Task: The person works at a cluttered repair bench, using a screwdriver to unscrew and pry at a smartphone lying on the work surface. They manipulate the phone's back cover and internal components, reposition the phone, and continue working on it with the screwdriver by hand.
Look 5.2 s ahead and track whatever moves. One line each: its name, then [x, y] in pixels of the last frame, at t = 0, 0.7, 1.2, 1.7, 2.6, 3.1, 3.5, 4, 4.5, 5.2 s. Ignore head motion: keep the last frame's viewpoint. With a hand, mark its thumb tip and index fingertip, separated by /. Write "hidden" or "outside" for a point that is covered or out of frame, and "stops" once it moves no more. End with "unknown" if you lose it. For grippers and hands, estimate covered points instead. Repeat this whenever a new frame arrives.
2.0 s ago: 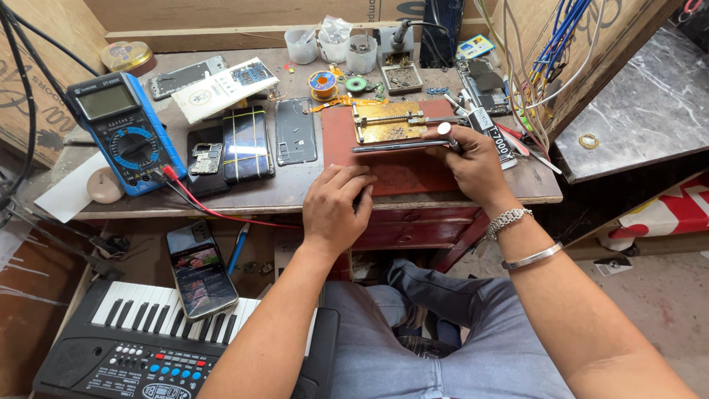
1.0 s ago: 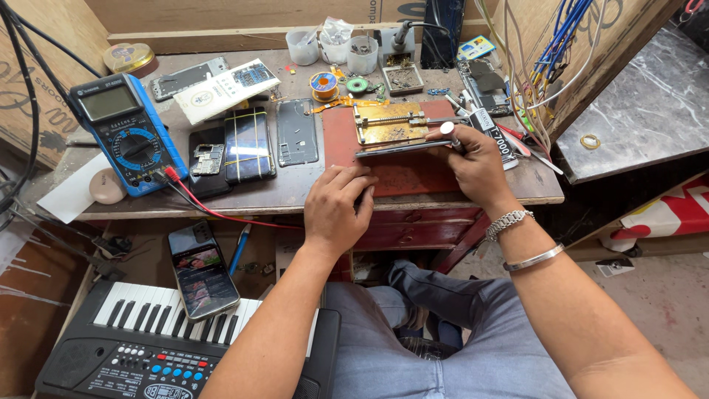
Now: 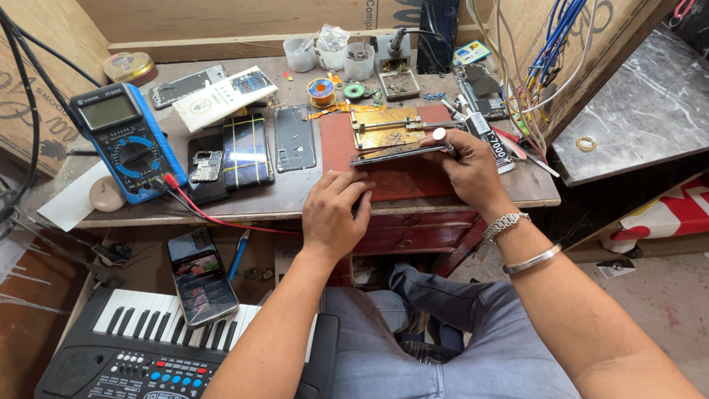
smartphone with back cover removed: [399, 155] [415, 136] [428, 138] [424, 155] [414, 171] [412, 169] [407, 175] [395, 173] stops
silver precision screwdriver with pink cap: [445, 142] [474, 134] [497, 135] [480, 141] [451, 152] [448, 153] [438, 156] [445, 146] [408, 138] [383, 152]
left hand: [367, 193]/[370, 186] [370, 193]/[372, 180] [358, 165]/[354, 162] [361, 157]/[354, 159] [412, 128]/[408, 127] [397, 144]/[390, 129] [381, 205]/[370, 139] [368, 201]/[367, 177] [360, 201]/[361, 175] [362, 202]/[355, 188]
right hand: [439, 158]/[424, 145] [445, 139]/[448, 125] [462, 137]/[462, 123] [457, 145]/[453, 136] [439, 152]/[436, 143] [436, 152]/[435, 139] [425, 162]/[429, 152] [432, 151]/[434, 144] [401, 144]/[405, 122] [378, 151]/[395, 117]

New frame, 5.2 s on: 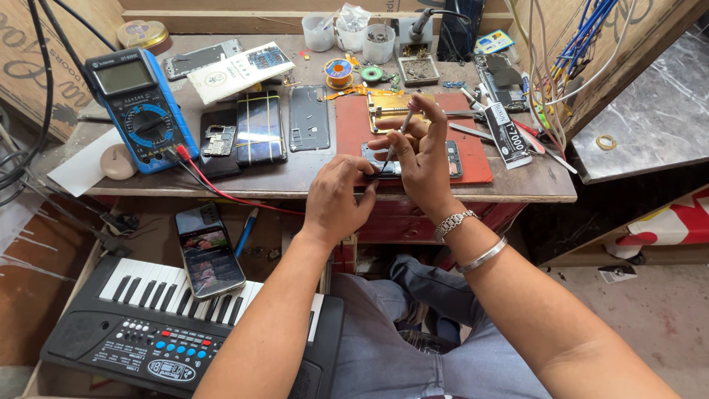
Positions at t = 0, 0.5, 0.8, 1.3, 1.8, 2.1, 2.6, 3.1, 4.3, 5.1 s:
silver precision screwdriver with pink cap: [399, 136] [387, 144] [389, 138] [396, 130] [381, 159] [379, 162] [377, 156] [374, 168] [402, 101] [422, 91]
left hand: [373, 185]/[368, 171] [375, 184]/[369, 170] [374, 184]/[369, 170] [374, 183]/[370, 171] [374, 183]/[362, 168] [372, 181]/[359, 166] [373, 183]/[357, 171] [373, 181]/[355, 171] [373, 171]/[357, 164] [372, 169]/[358, 160]
right hand: [394, 134]/[413, 100] [376, 157]/[389, 118] [376, 158]/[394, 104] [390, 151]/[403, 94] [381, 171]/[373, 138] [377, 174]/[375, 141] [382, 172]/[375, 143] [384, 174]/[377, 158] [408, 116]/[416, 80] [422, 104]/[430, 77]

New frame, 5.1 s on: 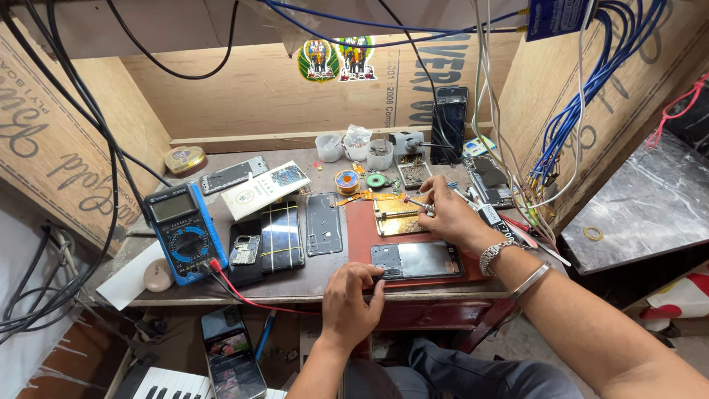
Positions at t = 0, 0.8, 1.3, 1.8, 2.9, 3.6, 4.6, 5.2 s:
smartphone with back cover removed: [417, 260] [417, 260] [417, 260] [417, 260] [416, 265] [417, 264] [378, 273] [393, 285]
silver precision screwdriver with pink cap: [420, 205] [433, 198] [476, 239] [478, 241] [467, 237] stops
left hand: [381, 281]/[368, 276] [381, 282]/[366, 280] [381, 285]/[366, 282] [383, 289]/[369, 285] [382, 291]/[371, 283] [383, 292]/[370, 273] [356, 274]/[398, 257] [387, 291]/[397, 272]
right hand: [421, 215]/[426, 191] [426, 208]/[433, 189] [478, 247]/[483, 238] [475, 248]/[475, 242] [447, 282]/[449, 250] [438, 297]/[428, 246] [380, 319]/[404, 272] [467, 262]/[465, 249]

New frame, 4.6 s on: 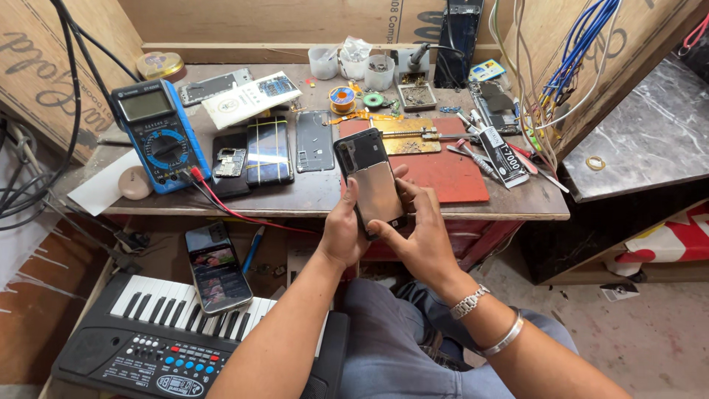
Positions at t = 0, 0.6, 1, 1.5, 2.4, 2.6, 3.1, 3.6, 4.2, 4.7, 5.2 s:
smartphone with back cover removed: [371, 183] [386, 196] [373, 177] [391, 187] stops
silver precision screwdriver with pink cap: [466, 149] [466, 149] [476, 155] [484, 133] [451, 145] [444, 146] [441, 149] [444, 145] stops
left hand: [348, 175]/[393, 164] [380, 197]/[391, 183] [367, 184]/[372, 160] [384, 181]/[401, 163] [390, 200]/[386, 188] stops
right hand: [371, 225]/[399, 181] [464, 176]/[463, 162] [480, 168]/[484, 157] [483, 146]/[481, 136] [444, 156]/[473, 113] [440, 155]/[455, 116] [440, 151]/[449, 122] [432, 151]/[452, 115] [434, 151]/[456, 116] [443, 150]/[456, 114] [430, 152]/[455, 111]

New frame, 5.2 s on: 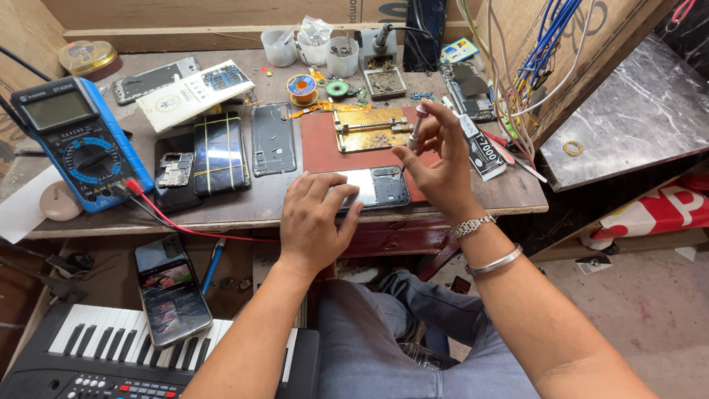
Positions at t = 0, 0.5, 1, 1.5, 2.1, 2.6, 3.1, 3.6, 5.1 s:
silver precision screwdriver with pink cap: [413, 139] [424, 129] [414, 139] [400, 142] [401, 141] [403, 141] [404, 137] [404, 139] [426, 121]
left hand: [358, 203]/[352, 191] [358, 203]/[352, 191] [358, 204]/[353, 191] [358, 204]/[352, 191] [358, 203]/[352, 191] [359, 203]/[353, 191] [358, 203]/[352, 191] [359, 203]/[353, 190] [392, 173]/[387, 158]
right hand: [398, 148]/[423, 102] [420, 133]/[452, 92] [407, 149]/[427, 107] [384, 152]/[403, 110] [395, 148]/[411, 108] [400, 144]/[414, 106] [396, 146]/[414, 104] [398, 145]/[414, 102] [433, 118]/[454, 84]

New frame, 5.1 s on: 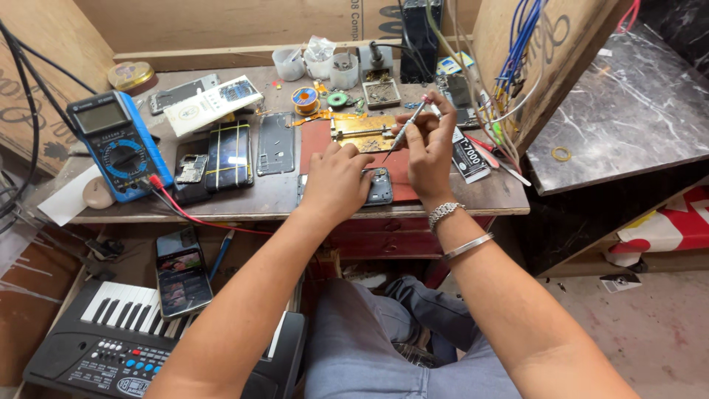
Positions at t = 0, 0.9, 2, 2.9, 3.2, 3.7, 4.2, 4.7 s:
smartphone with back cover removed: [361, 191] [361, 191] [361, 191] [361, 191] [361, 191] [345, 188] [329, 159] [313, 154]
silver precision screwdriver with pink cap: [405, 127] [409, 129] [414, 127] [413, 128] [414, 128] [413, 128] [417, 125] [427, 121]
left hand: [374, 175]/[371, 161] [372, 176]/[376, 168] [361, 141]/[351, 134] [352, 148]/[349, 143] [341, 198]/[336, 167] [328, 218]/[335, 163] [335, 201]/[302, 156] [316, 173]/[311, 155]
right hand: [411, 125]/[430, 94] [415, 122]/[434, 91] [421, 122]/[441, 91] [420, 120]/[439, 90] [421, 121]/[441, 90] [420, 119]/[441, 88] [425, 119]/[446, 89] [432, 115]/[464, 86]

